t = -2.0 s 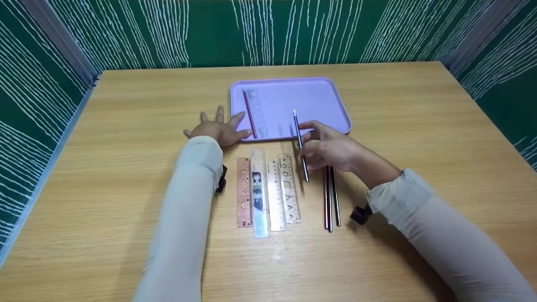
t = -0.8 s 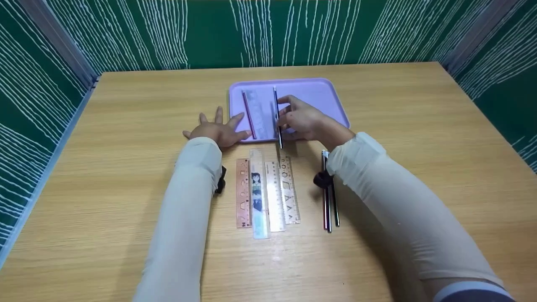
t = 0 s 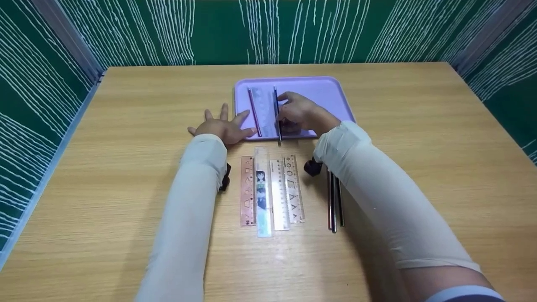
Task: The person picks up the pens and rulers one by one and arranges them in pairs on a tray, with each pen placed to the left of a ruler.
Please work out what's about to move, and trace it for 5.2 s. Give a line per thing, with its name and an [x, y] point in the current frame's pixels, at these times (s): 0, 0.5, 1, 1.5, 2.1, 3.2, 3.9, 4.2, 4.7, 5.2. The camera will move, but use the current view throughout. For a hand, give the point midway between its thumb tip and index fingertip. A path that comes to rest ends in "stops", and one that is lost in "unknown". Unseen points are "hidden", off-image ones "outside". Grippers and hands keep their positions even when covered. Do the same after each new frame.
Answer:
right hand: [287, 107] [285, 104] [283, 104] [280, 105] [281, 103] [325, 108] [318, 145] [312, 154] [304, 165] [302, 170]

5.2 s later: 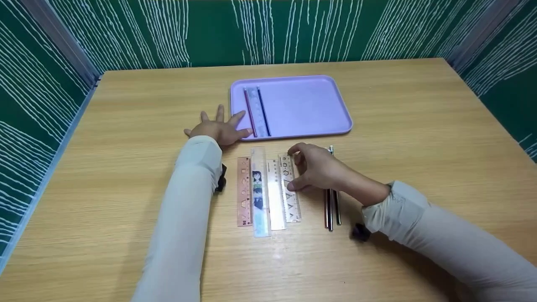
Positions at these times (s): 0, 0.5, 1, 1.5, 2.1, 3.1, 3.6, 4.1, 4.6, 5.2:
clear stencil ruler: [289, 188] [290, 186] [291, 186] [290, 185] [291, 181] [295, 160] [293, 144] [286, 130] [284, 120] [282, 110]
right hand: [298, 169] [300, 168] [302, 165] [300, 165] [300, 158] [304, 141] [303, 126] [296, 116] [295, 106] [293, 99]

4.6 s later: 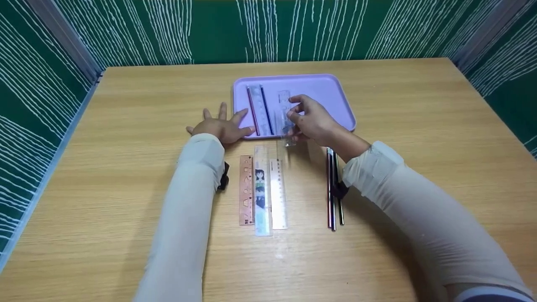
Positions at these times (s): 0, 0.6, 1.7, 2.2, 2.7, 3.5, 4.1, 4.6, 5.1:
clear stencil ruler: [287, 118] [285, 109] [275, 112] stops
right hand: [298, 105] [297, 98] [291, 105] [289, 103] [290, 103] [315, 104] [337, 132] [339, 157] [334, 166]

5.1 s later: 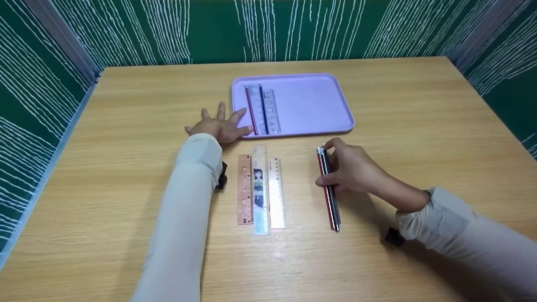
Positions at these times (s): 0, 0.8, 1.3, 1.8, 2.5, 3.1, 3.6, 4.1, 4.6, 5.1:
dark green striped pencil: [332, 185] [336, 184] [335, 181] [333, 177] [326, 164] [315, 147] [307, 130] [298, 115] [289, 104] [282, 103]
right hand: [332, 165] [334, 163] [333, 161] [331, 157] [327, 143] [317, 127] [309, 112] [303, 97] [296, 88] [289, 89]

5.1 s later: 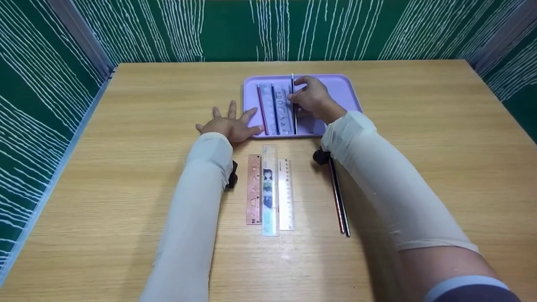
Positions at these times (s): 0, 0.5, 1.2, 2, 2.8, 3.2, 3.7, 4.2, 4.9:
right hand: [302, 89] [303, 96] [309, 102] [305, 148] [297, 166] [297, 171] [298, 175] stops

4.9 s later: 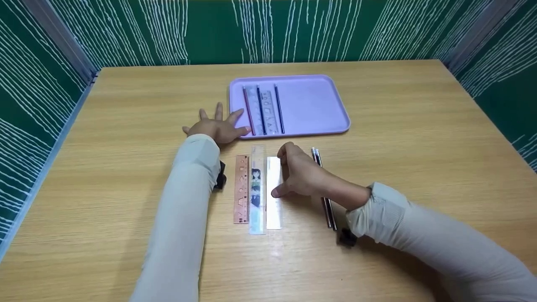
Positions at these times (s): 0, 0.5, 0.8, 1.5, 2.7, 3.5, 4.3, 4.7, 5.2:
plain clear ruler: [274, 193] [274, 188] [274, 185] [284, 174] [299, 123] [294, 110] [289, 112] stops
red striped pencil: [323, 200] [323, 200] [323, 200] [323, 200] [323, 200] [323, 200] [316, 187] stops
black and silver striped pencil: [327, 201] [327, 201] [327, 201] [327, 201] [327, 201] [327, 201] [322, 189] stops
right hand: [285, 175] [285, 167] [285, 165] [296, 155] [310, 109] [306, 101] [304, 105] [303, 106] [308, 103]

